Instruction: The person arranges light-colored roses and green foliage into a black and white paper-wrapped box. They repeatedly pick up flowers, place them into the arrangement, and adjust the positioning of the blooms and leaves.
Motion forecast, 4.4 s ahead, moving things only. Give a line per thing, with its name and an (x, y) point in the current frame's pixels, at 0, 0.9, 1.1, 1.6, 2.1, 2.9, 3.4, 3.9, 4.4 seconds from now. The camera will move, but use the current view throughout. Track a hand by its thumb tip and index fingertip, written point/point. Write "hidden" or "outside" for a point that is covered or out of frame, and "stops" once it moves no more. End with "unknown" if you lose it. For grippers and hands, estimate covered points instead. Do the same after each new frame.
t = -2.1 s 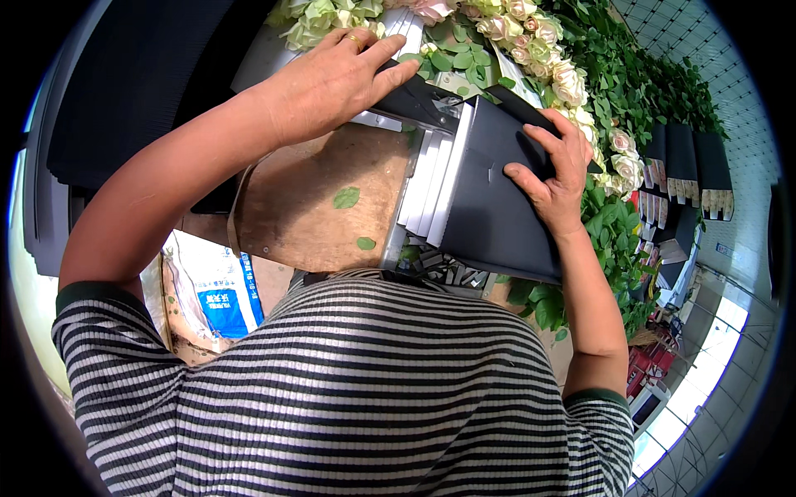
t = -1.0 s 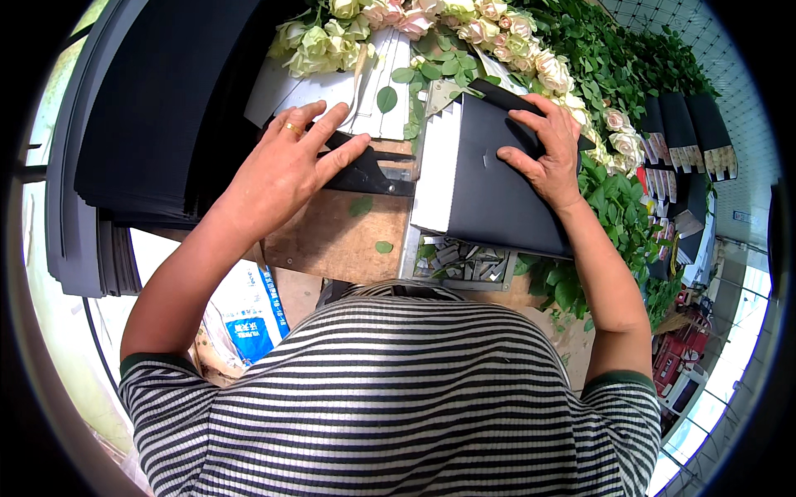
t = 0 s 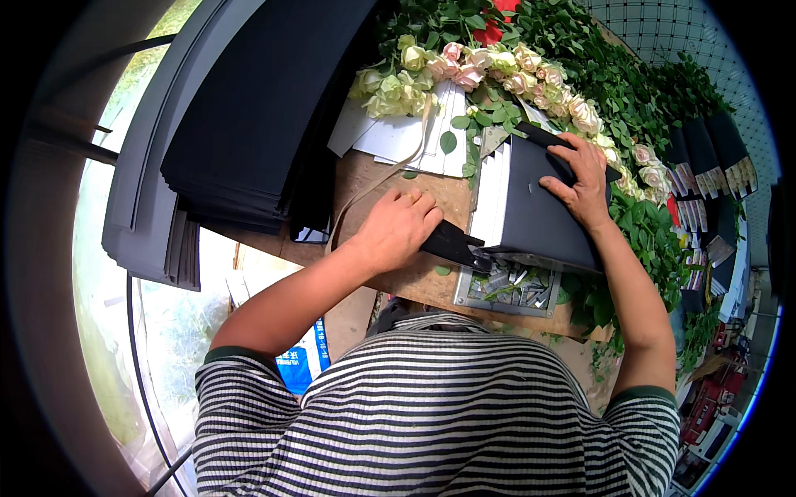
black plier stapler: (448, 242) (575, 158) (639, 189) (616, 218) (602, 223) (483, 207) (419, 212) stops
rose bundle wrapped in black paper: (541, 205) (565, 203) (555, 204) (550, 207) (545, 207) (558, 205) (541, 205) (581, 215) (702, 243)
left hand: (414, 242)/(429, 215) (568, 238)/(565, 158) (565, 245)/(571, 195) (559, 252)/(569, 190) (564, 258)/(570, 193) (512, 207)/(488, 180) (469, 233)/(452, 228) (506, 234)/(500, 196) (569, 149)/(562, 116)
right hand: (543, 180)/(554, 149) (559, 191)/(568, 145) (627, 221)/(623, 176) (619, 241)/(602, 209) (601, 246)/(598, 219) (590, 263)/(594, 244) (567, 274)/(574, 271) (596, 283)/(570, 265) (691, 310)/(684, 276)

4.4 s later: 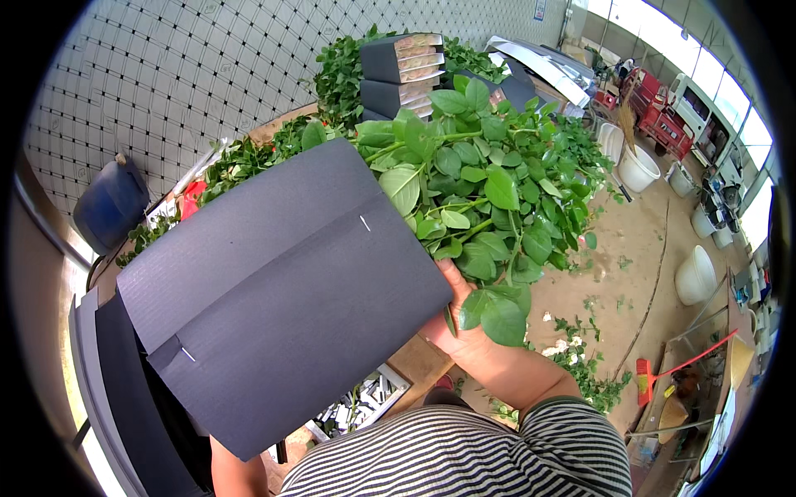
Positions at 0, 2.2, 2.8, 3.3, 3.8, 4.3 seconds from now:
rose bundle wrapped in black paper: (289, 298) hidden hidden (411, 18) stops
black corrugated wrapping sheet: hidden hidden (143, 427) (116, 388) (240, 216) (309, 340)
left hand: (223, 352)/(218, 323) (179, 252)/(167, 254) (197, 467)/(173, 468) (128, 442)/(120, 435) (146, 359)/(132, 345) (279, 340)/(283, 326)

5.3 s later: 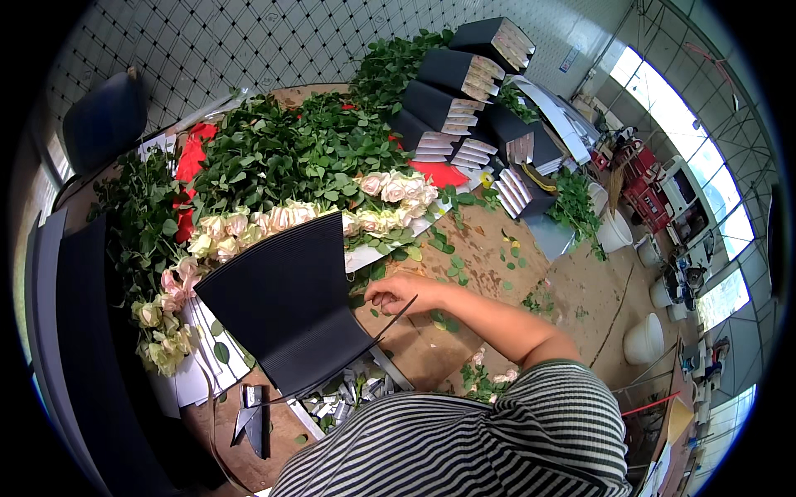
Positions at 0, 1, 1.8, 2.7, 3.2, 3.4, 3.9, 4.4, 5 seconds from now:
long white paper strip: hidden hidden (313, 251) (263, 295) (260, 299) (253, 300) (245, 313) (205, 285) (218, 294)
pale rose with leafy stem: hidden hidden hidden hidden hidden hidden hidden (380, 172) (340, 121)
left hand: (123, 404)/(100, 403) (117, 413)/(66, 373) (254, 293)/(215, 227) (291, 357)/(289, 345) (323, 403)/(307, 398) (321, 411)/(297, 411) (310, 415)/(288, 398) (317, 374)/(286, 340) (323, 380)/(292, 345)
right hand: (385, 311)/(368, 300) (385, 229)/(371, 212) (336, 183)/(330, 176) (330, 351)/(337, 353) (329, 365)/(333, 362) (332, 378)/(340, 368) (331, 401)/(288, 370) (379, 160)/(364, 158) (376, 102)/(374, 93)

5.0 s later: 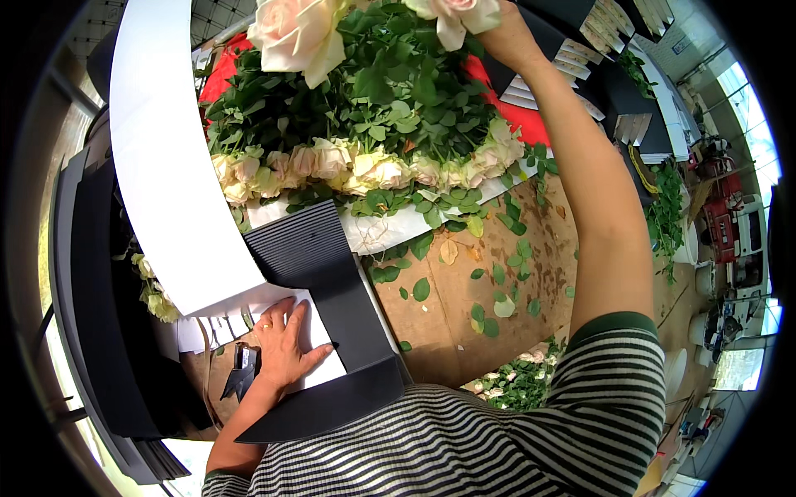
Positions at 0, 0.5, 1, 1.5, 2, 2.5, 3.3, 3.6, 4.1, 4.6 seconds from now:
long white paper strip: (205, 261) (225, 256) (238, 266) (229, 274) stops
pale rose with leafy stem: (398, 31) outside (455, 230) (356, 359) (357, 363) (352, 363) hidden hidden hidden hidden
pale rose with leafy stem: hidden hidden hidden hidden (391, 162) (689, 58) (328, 356) (322, 356) (344, 356) (339, 356)
pale rose with leafy stem: hidden hidden hidden hidden hidden hidden hidden hidden (324, 158) (641, 70)
left hand: (330, 348)/(303, 304) (334, 350)/(311, 303) (312, 344)/(311, 318) (329, 384)/(322, 364) (312, 390)/(315, 371) (310, 387)/(307, 371) (309, 385)/(311, 375) (308, 378)/(287, 332) (311, 391)/(306, 357) (307, 389)/(299, 358)
right hand: (454, 12)/outside outside unknown

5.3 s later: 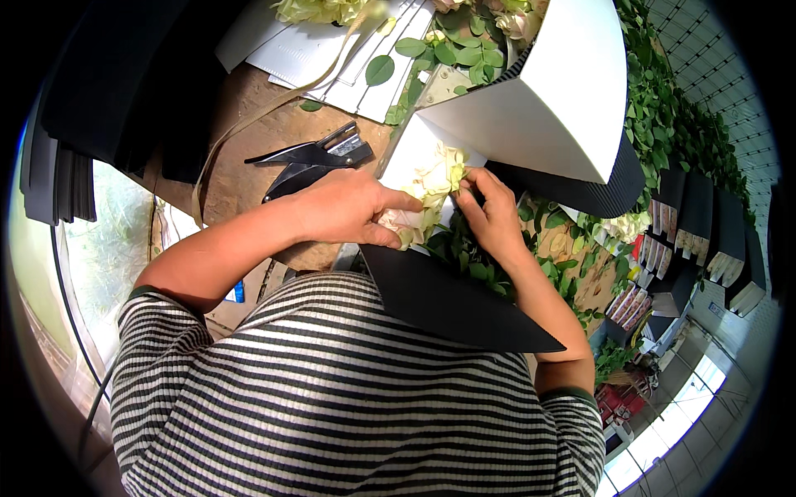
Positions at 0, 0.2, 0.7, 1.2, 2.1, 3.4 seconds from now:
pale rose with leafy stem: (458, 180) (450, 187) (459, 208) (450, 186) (453, 211) (449, 204)
left hand: (393, 243)/(418, 205) (393, 243)/(417, 205) (409, 246)/(449, 188) (388, 249)/(413, 210) (384, 245)/(419, 184) (384, 241)/(423, 181)
right hand: (455, 195)/(459, 175) (451, 197)/(451, 175) (448, 211)/(447, 195) (451, 194)/(449, 179) (663, 141)/(663, 124) (723, 361)/(737, 345)

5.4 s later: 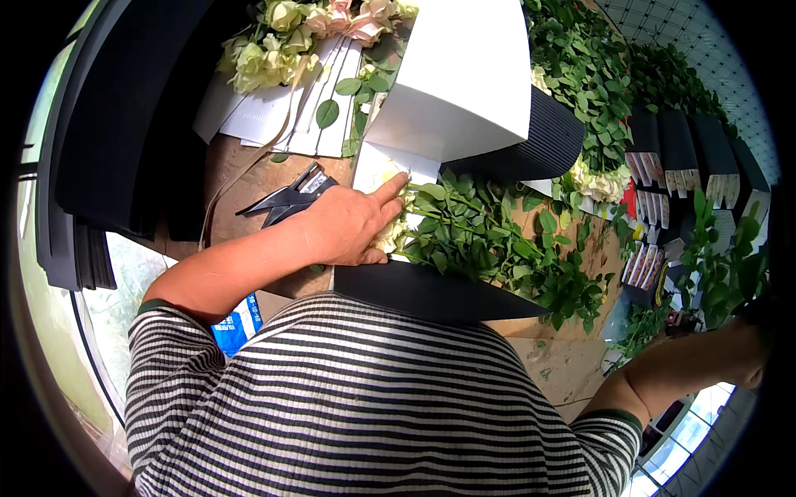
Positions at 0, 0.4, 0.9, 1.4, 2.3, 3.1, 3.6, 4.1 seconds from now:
long white paper strip: (460, 93) (460, 93) (460, 93) (471, 90) (404, 289) (404, 301) (406, 302) (412, 295)
pale rose with leafy stem: (740, 280) (413, 162) (408, 166) (410, 166) hidden hidden hidden hidden
pale rose with leafy stem: hidden hidden hidden hidden hidden hidden (762, 169) (692, 203)
left hand: (375, 259)/(392, 201) (382, 262)/(399, 203) (380, 253)/(394, 197) (381, 258)/(394, 202) (406, 240)/(414, 231) (385, 257)/(410, 232) (380, 259)/(408, 231) (393, 247)/(421, 221)

